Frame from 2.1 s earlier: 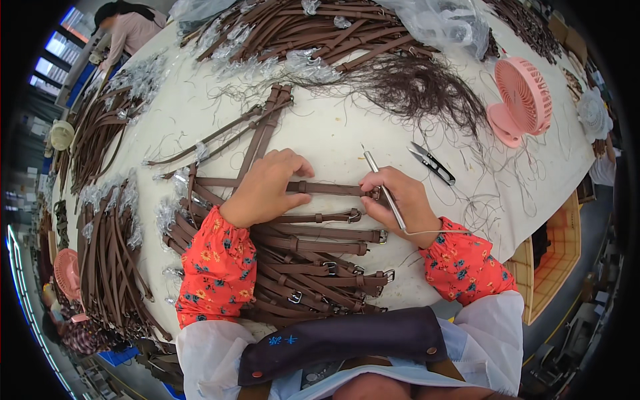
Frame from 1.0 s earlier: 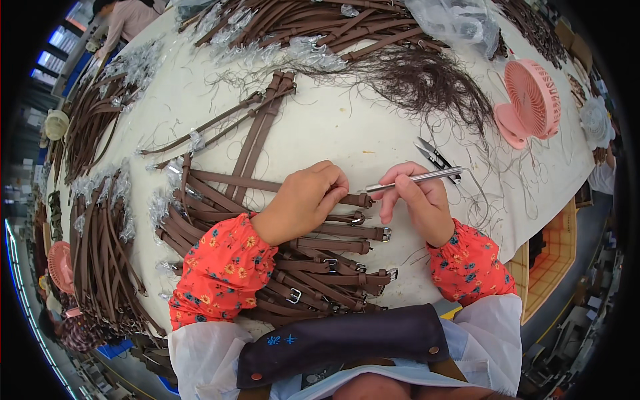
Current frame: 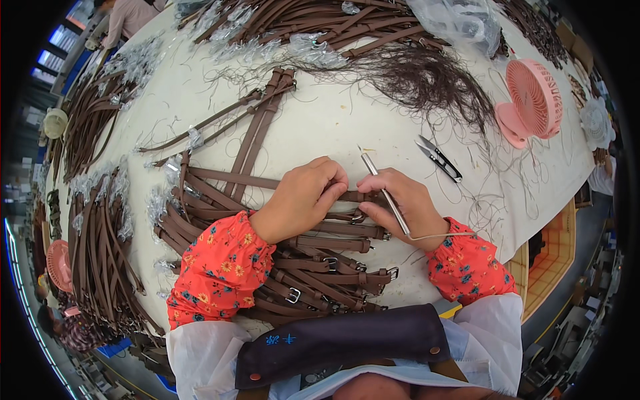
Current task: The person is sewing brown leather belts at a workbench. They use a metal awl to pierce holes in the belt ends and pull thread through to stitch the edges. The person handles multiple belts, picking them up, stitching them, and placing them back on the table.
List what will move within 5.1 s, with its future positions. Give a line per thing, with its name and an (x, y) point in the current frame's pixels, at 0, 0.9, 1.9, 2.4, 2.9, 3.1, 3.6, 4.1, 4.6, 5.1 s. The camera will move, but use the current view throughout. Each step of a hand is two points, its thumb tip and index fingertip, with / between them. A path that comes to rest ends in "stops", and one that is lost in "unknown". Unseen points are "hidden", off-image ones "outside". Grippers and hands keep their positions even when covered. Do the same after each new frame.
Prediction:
metal awl: (385, 193) (404, 183) (403, 184) (404, 184) (404, 184) (404, 183) (411, 179) (409, 184) (403, 187) (401, 188)
right hand: (365, 210)/(364, 191) (382, 186)/(370, 197) (378, 188)/(369, 198) (380, 187)/(370, 196) (381, 187)/(370, 194) (381, 187)/(370, 194) (390, 177)/(376, 183) (387, 184)/(374, 190) (380, 188)/(368, 197) (379, 188)/(367, 196)

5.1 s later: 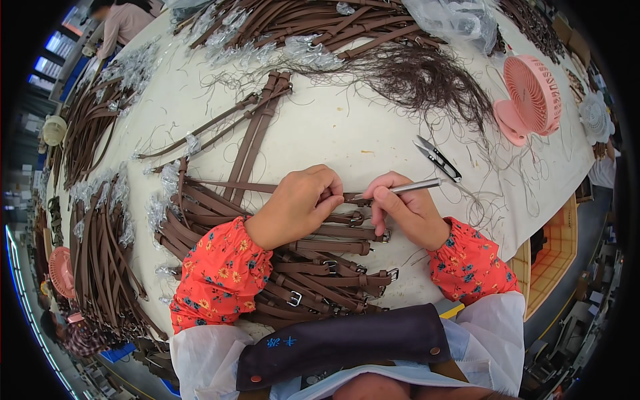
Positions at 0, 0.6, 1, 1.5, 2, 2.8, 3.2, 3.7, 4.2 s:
metal awl: (400, 189) (401, 186) (400, 187) (406, 184) (379, 230) (389, 188) (385, 192) (381, 196) (392, 186)
brown leather belt: (272, 188) (273, 189) (274, 188) (266, 186) (269, 213) hidden hidden hidden hidden
brown leather belt: (223, 132) (223, 132) (223, 132) (223, 132) (212, 142) (276, 182) (277, 188) (278, 184) (278, 181)
left hand: (339, 199)/(334, 193) (339, 192)/(340, 188) (338, 191)/(337, 187) (334, 186)/(335, 180) (255, 135)/(252, 105) (332, 195)/(331, 189) (349, 200)/(348, 183) (346, 207)/(344, 188) (346, 206)/(357, 189)
right hand: (378, 190)/(367, 198) (381, 186)/(369, 193) (380, 187)/(368, 194) (387, 185)/(373, 185) (360, 237)/(348, 232) (371, 200)/(366, 180) (370, 206)/(362, 185) (369, 214)/(359, 191) (377, 189)/(371, 173)

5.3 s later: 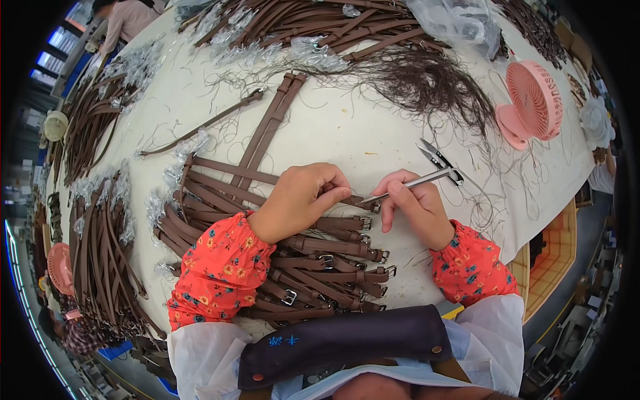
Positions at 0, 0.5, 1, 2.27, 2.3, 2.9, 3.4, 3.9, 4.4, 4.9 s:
right hand: (393, 182)/(376, 197) (386, 187)/(371, 199) (386, 187)/(370, 198) (387, 186)/(372, 197) (387, 186)/(372, 197) (386, 186)/(371, 198) (392, 180)/(375, 192) (400, 177)/(380, 181) (387, 188)/(371, 195) (387, 188)/(370, 197)

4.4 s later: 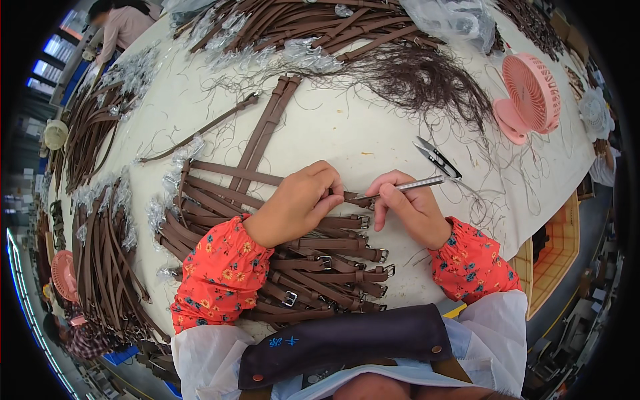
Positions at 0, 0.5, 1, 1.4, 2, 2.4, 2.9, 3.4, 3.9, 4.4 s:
metal awl: (402, 187) (400, 188) (402, 187) (403, 184) (403, 185) (403, 185) (382, 217) (397, 183) (436, 168) (423, 160)
brown leather belt: (277, 181) (278, 181) (277, 180) (277, 181) (277, 181) (276, 181) (263, 212) hidden hidden hidden
pair of brown leather belts: (260, 135) (260, 135) (260, 135) (260, 135) (260, 135) (260, 135) (260, 135) (306, 193) (274, 188) (85, 177)
left hand: (338, 200)/(335, 194) (338, 198)/(335, 192) (337, 193)/(336, 184) (339, 193)/(341, 188) (338, 194)/(339, 189) (337, 192)/(337, 188) (322, 217)/(327, 205) (317, 196)/(326, 158) (305, 184)/(313, 171) unknown
right hand: (384, 187)/(369, 195) (384, 188)/(368, 197) (385, 186)/(369, 195) (386, 182)/(370, 191) (385, 183)/(370, 191) (384, 186)/(370, 192) (365, 223)/(352, 219) (381, 185)/(373, 171) (418, 158)/(411, 144) (409, 154)/(400, 145)

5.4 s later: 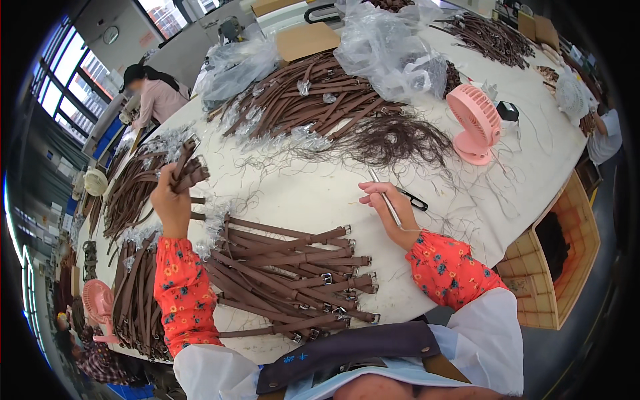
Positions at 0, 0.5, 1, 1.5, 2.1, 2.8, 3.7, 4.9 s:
metal awl: (385, 197) (393, 191) (393, 201) (398, 192) (400, 197) (368, 219) (369, 236) (363, 245)
pair of brown leather belts: (188, 188) (240, 189) (247, 300) (257, 246) (172, 233) (279, 258) stops
brown leather belt: (194, 200) (241, 196) hidden hidden hidden (275, 260) (273, 278) (279, 280)
pile of brown leather belts: (285, 275) (285, 275) (285, 281) (275, 226) (266, 210) stops
left hand: (183, 177)/(179, 164) (240, 191)/(254, 169) (287, 347)/(297, 322) (301, 256)/(301, 230) (152, 213)/(150, 192) (316, 252)/(316, 232) (304, 277)/(312, 266) (330, 274)/(326, 270)
right hand: (375, 196)/(368, 192) (382, 188)/(374, 183) (379, 189)/(369, 186) (385, 182)/(377, 180) (385, 184)/(377, 183) (357, 228)/(353, 219) (358, 243)/(347, 229) (349, 247)/(354, 273)

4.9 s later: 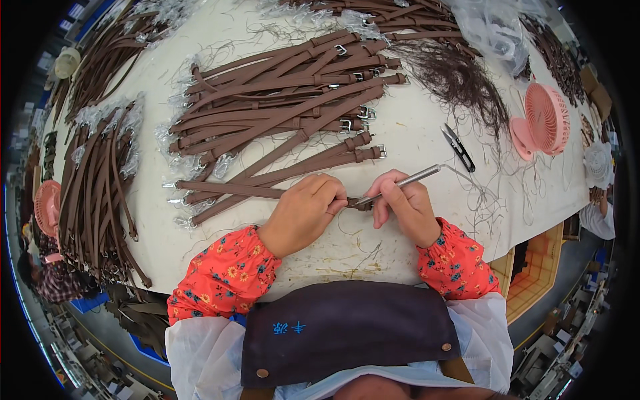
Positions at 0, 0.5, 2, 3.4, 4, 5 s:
right hand: (385, 181)/(374, 213) (383, 185)/(369, 203) (384, 182)/(368, 196) (394, 175)/(376, 185) (395, 180)/(376, 177) (385, 181)/(371, 207)

